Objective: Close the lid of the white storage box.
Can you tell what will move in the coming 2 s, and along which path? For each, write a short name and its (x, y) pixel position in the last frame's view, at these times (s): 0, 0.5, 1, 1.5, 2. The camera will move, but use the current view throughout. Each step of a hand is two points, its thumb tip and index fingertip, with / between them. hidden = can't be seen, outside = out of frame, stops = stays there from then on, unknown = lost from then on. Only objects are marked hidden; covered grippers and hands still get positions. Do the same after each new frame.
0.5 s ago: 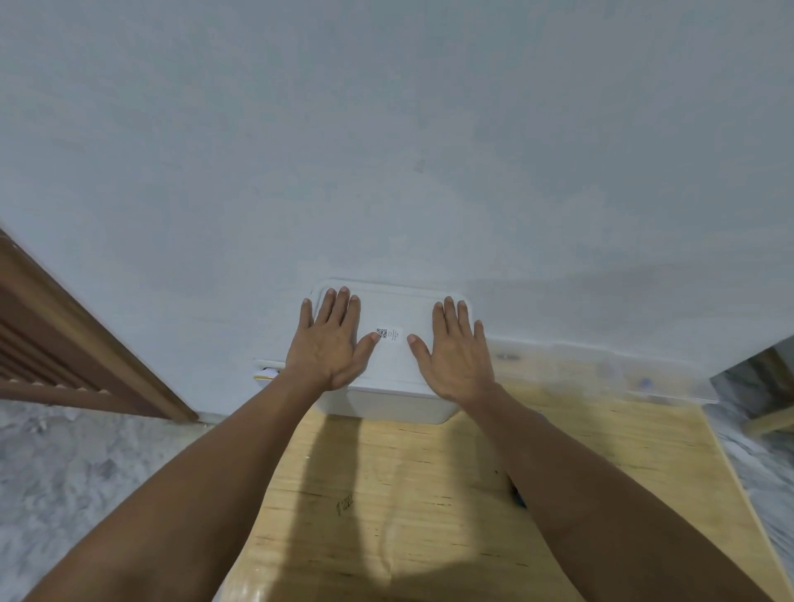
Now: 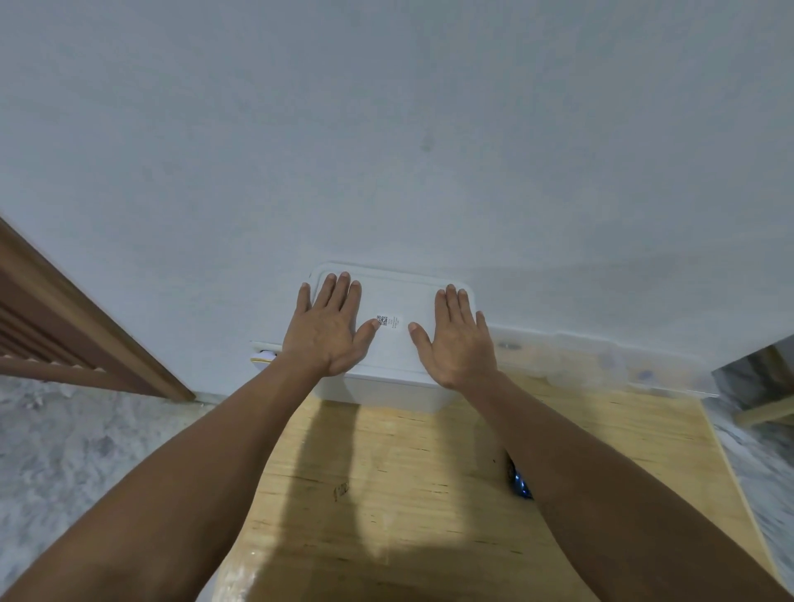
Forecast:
blue toy car: (521, 462) (521, 462) (521, 462) (532, 454) (509, 442)
left hand: (373, 317)/(354, 280) (361, 311)/(346, 317) (448, 382)/(434, 389) (445, 506)/(419, 447) (443, 529)/(415, 443)
right hand: (418, 323)/(446, 293) (461, 332)/(452, 317) (537, 405)/(542, 393) (519, 464)/(536, 425) (500, 445)/(514, 409)

